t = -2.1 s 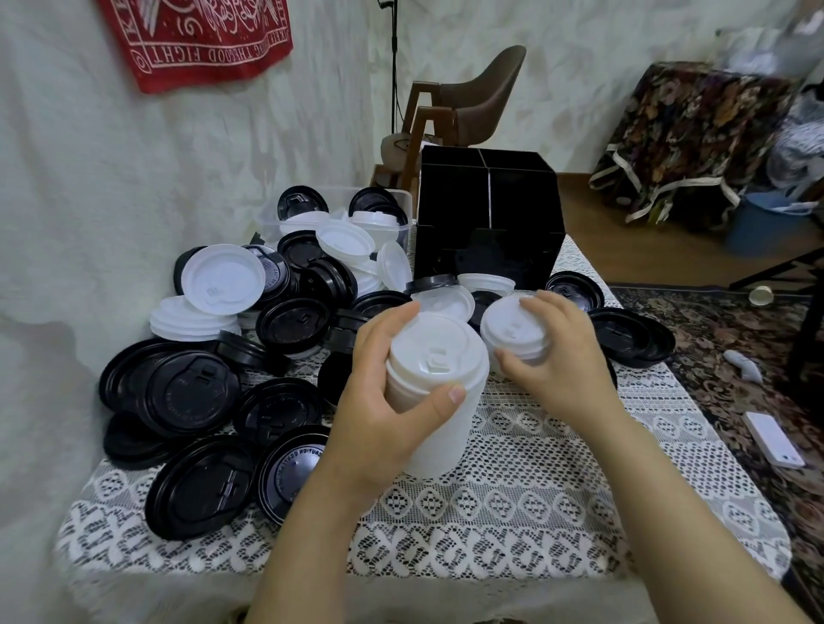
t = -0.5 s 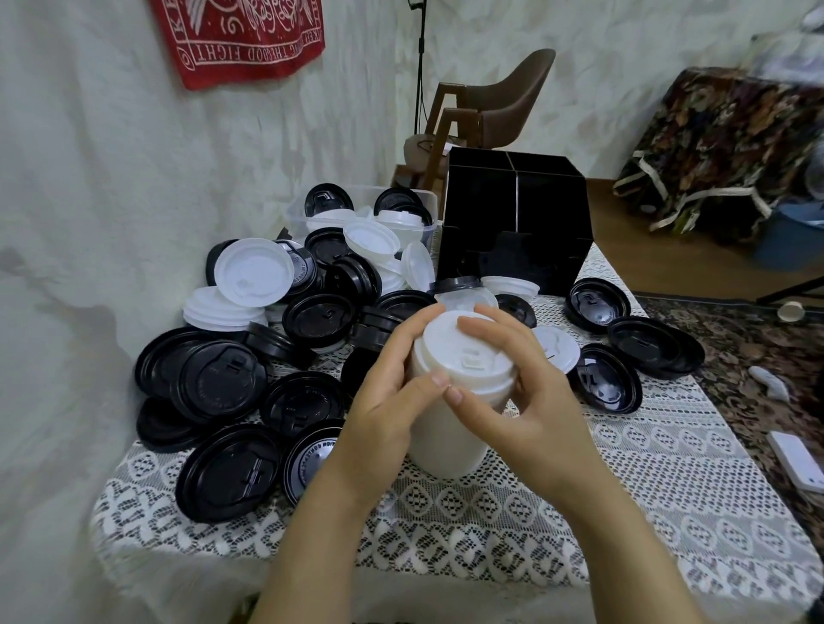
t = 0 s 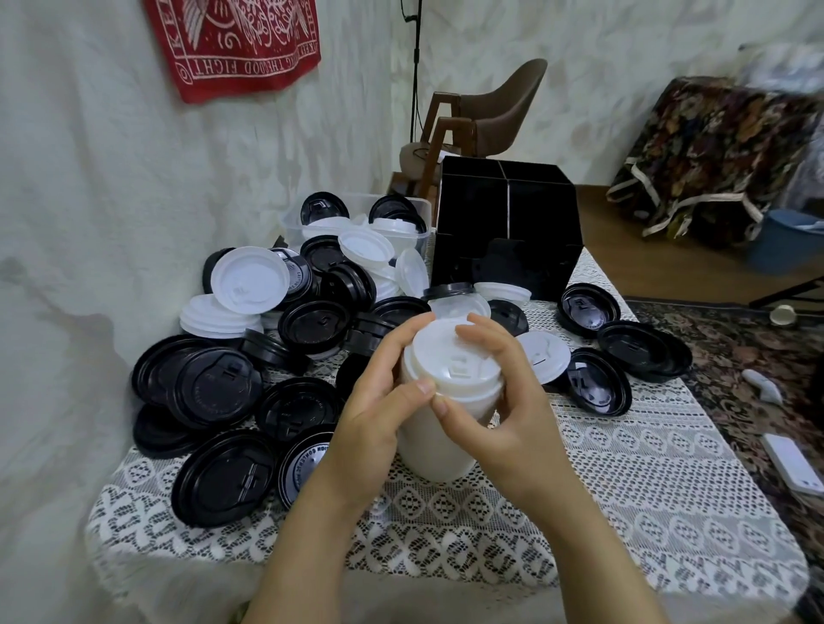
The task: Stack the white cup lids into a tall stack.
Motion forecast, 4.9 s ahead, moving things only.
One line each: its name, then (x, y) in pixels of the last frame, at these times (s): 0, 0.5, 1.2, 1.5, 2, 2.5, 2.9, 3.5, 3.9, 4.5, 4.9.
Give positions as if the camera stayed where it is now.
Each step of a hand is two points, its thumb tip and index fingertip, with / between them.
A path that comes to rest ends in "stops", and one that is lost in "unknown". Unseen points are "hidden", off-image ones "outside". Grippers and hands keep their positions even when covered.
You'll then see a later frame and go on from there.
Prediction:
tall stack of white cup lids: (445, 409) (442, 402) (441, 399) (442, 401) (444, 411) (446, 408) (447, 410) (452, 398) stops
white cup lid: (250, 279) (250, 279) (264, 256) (332, 306) (403, 317) (453, 337) (459, 344) hidden hidden hidden hidden
white cup lid: (541, 356) (541, 356) (541, 356) (541, 356) (541, 356) (541, 356) (541, 356) (541, 356) (533, 358) (527, 367) (550, 308)
left hand: (435, 385)/(440, 323) (335, 319)/(339, 277) (245, 257)/(248, 217) (297, 323)/(313, 266) (433, 369)/(412, 285) (461, 382)/(440, 293) (462, 385)/(460, 316) (483, 385)/(460, 321) (482, 386)/(462, 320) (482, 385)/(465, 324) (486, 395)/(463, 321)
right hand: (431, 404)/(446, 338) (434, 402)/(452, 331) (435, 401)/(453, 331) (435, 403)/(452, 334) (431, 401)/(460, 325) (428, 395)/(476, 301) (451, 393)/(475, 317) (501, 353)/(482, 316) (517, 386)/(527, 339) (505, 392)/(522, 351) (520, 334)/(548, 291)

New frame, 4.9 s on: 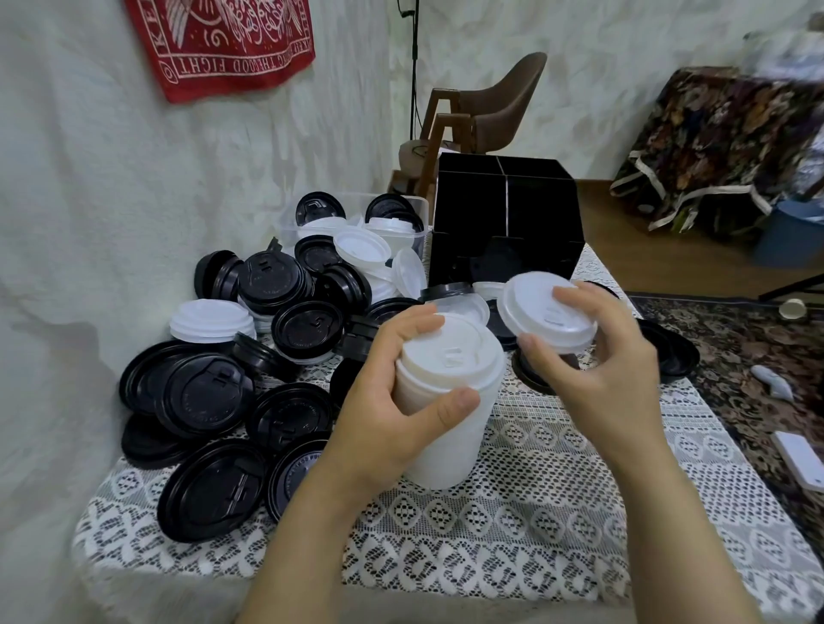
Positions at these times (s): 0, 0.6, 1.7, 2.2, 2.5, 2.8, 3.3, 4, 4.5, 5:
tall stack of white cup lids: (448, 404) (443, 415) (438, 403) (430, 395) stops
white cup lid: (547, 311) (453, 343) hidden hidden hidden hidden hidden hidden hidden hidden
small bunch of white cup lids: (211, 320) (211, 320) (211, 320) (229, 317) (236, 316) (303, 324) (327, 367) (302, 382) (306, 380) (322, 353)
left hand: (480, 405)/(456, 325) (485, 406)/(434, 292) (347, 309)/(338, 259) (250, 326)/(213, 295) (266, 341)/(223, 293) (350, 368)/(330, 278) (343, 404)/(335, 318) (330, 404)/(306, 325) (323, 410)/(291, 329) (339, 387)/(296, 316)
right hand: (518, 337)/(546, 292) (443, 386)/(437, 322) (449, 393)/(448, 339) (442, 388)/(440, 335) stops

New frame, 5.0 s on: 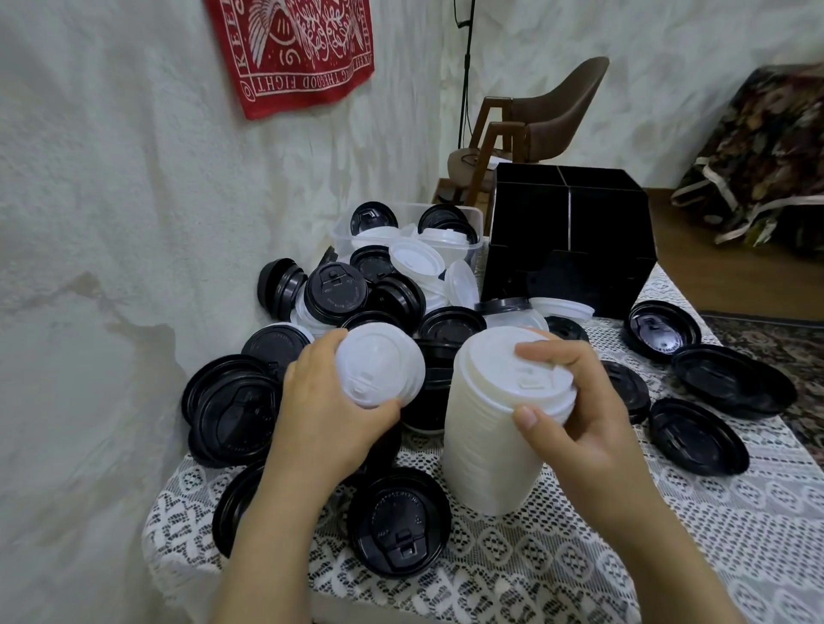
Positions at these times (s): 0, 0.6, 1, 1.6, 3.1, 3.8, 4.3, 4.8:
tall stack of white cup lids: (502, 422) (501, 423) (519, 435) (523, 423) (517, 425) stops
small bunch of white cup lids: (380, 365) (380, 349) (532, 341) (539, 364) hidden hidden hidden hidden
white cup lid: (516, 319) (516, 319) hidden hidden (556, 307) (592, 456) (590, 451) (622, 409)
left hand: (394, 401)/(355, 326) (419, 372)/(363, 308) (587, 377)/(507, 280) (555, 394)/(527, 313) (540, 416)/(531, 349) (540, 419)/(533, 352) (541, 418)/(532, 353) (541, 420)/(525, 350)
right hand: (514, 422)/(515, 364) (514, 419)/(515, 361) (503, 419)/(528, 328) (545, 394)/(530, 322) (581, 300)/(567, 300) (566, 448)/(602, 399) (548, 484)/(599, 396) (576, 439)/(617, 358)

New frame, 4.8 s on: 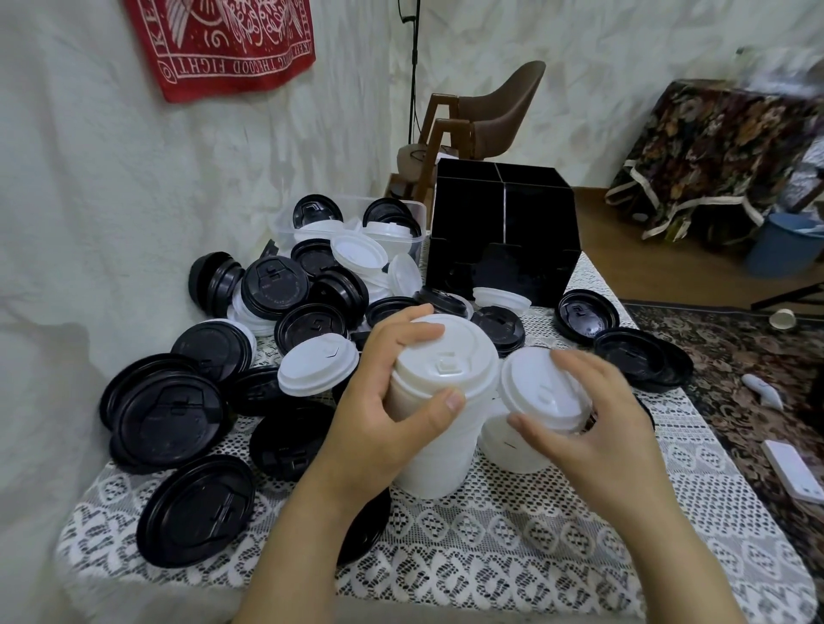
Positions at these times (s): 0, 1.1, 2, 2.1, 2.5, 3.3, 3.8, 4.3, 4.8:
white cup lid: (318, 364) (318, 364) (315, 357) (321, 343) (385, 305) (448, 339) (451, 347) hidden hidden
white cup lid: (546, 389) (446, 347) hidden hidden hidden hidden hidden hidden hidden
white cup lid: (512, 444) (512, 444) (512, 444) (512, 444) (512, 444) (512, 444) (512, 444) (515, 434) (551, 362)
left hand: (464, 400)/(452, 336) (466, 415)/(434, 306) (357, 358)/(313, 326) (365, 349)/(318, 310) (402, 355)/(386, 265) (459, 391)/(468, 326) (470, 384)/(468, 335) (466, 387)/(468, 339) (470, 394)/(468, 338)
right hand: (504, 418)/(541, 342) (430, 392)/(431, 327) (443, 391)/(428, 338) (442, 391)/(429, 336) (436, 402)/(458, 312) (455, 401)/(470, 308) (482, 376)/(471, 321) (507, 442)/(513, 386) (525, 387)/(545, 337)

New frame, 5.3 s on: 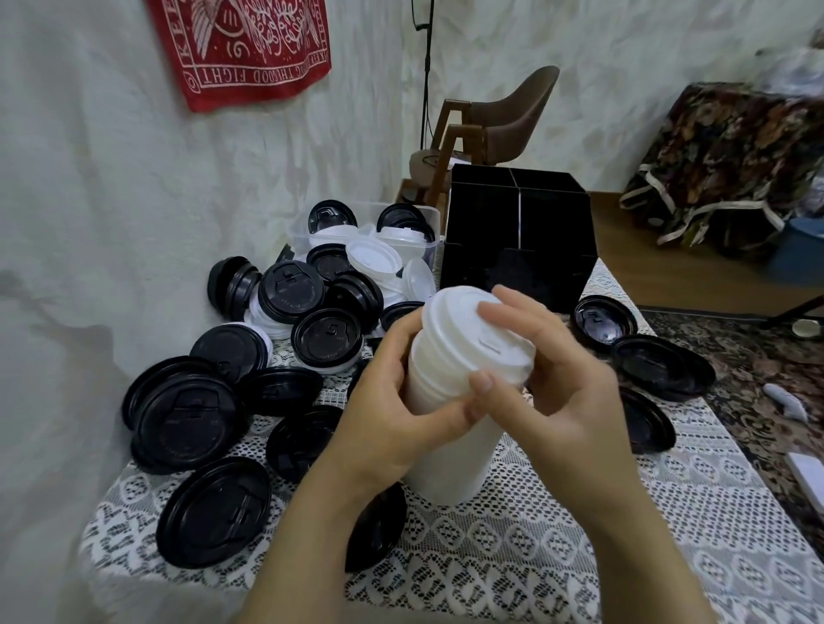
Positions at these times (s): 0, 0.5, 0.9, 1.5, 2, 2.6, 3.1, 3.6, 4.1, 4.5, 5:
tall stack of white cup lids: (455, 418) (456, 410) (458, 412) (461, 410) (458, 416) (455, 414) (460, 409) (457, 403) (459, 410) (480, 405) (526, 377)
left hand: (504, 402)/(463, 309) (493, 411)/(451, 299) (463, 365)/(462, 294) (449, 370)/(453, 310) (441, 380)/(448, 323) (439, 381)/(444, 321) (485, 402)/(443, 301) (495, 474)/(410, 338) (466, 506)/(392, 399) (487, 505)/(413, 392) (542, 479)/(460, 379)
right hand: (467, 381)/(470, 313) (475, 387)/(455, 334) (471, 389)/(451, 336) (477, 374)/(467, 324) (477, 378)/(463, 340) (467, 391)/(462, 329) (515, 369)/(502, 306) (523, 416)/(540, 328) (430, 448)/(474, 326) (451, 438)/(501, 331) (499, 411)/(573, 290)

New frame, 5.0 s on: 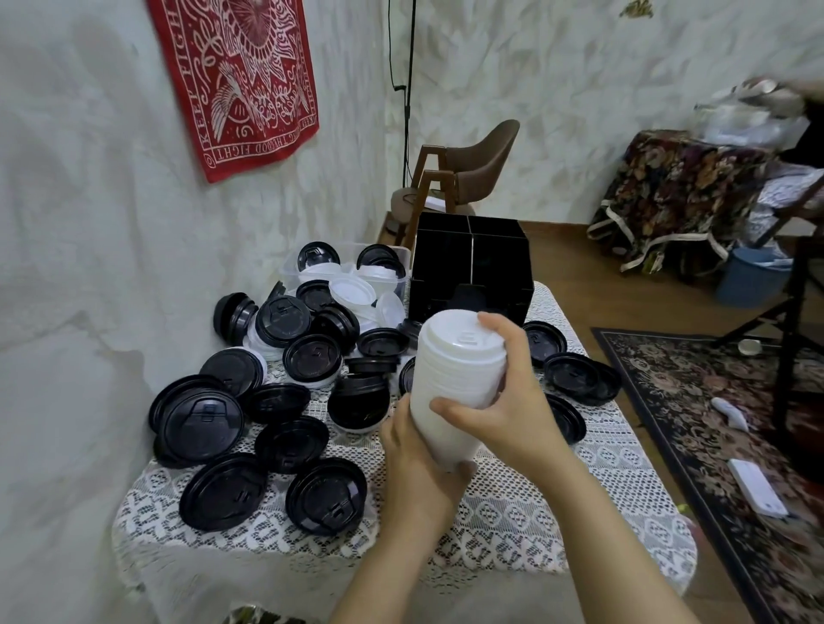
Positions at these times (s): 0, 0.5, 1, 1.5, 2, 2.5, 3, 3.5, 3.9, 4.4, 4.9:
tall stack of white cup lids: (456, 383) (487, 361) (486, 332) (472, 322) (461, 314) (476, 313) (541, 296) (584, 316) (556, 312) (552, 317) (560, 314)
black cup lid: (543, 342) (543, 342) (543, 342) (530, 340) (502, 360) (509, 351) stops
black cup lids: (582, 378) (582, 378) (559, 369) (540, 366) (506, 402) (530, 419) stops
left hand: (474, 462)/(414, 388) (516, 428)/(462, 371) (510, 395)/(457, 341) (494, 386)/(450, 331) (485, 380)/(432, 324) (504, 373)/(450, 322) (555, 370)/(507, 310) (591, 377)/(560, 328) (553, 349)/(531, 332) (542, 349)/(523, 325) (562, 325)/(544, 299)
right hand: (432, 406)/(474, 322) (483, 365)/(520, 291) (529, 369)/(547, 337) (526, 374)/(528, 348) (493, 412)/(489, 375) (512, 351)/(534, 295) (528, 315)/(579, 236) (573, 326)/(611, 261) (546, 325)/(581, 265) (545, 334)/(577, 276) (564, 324)/(587, 279)

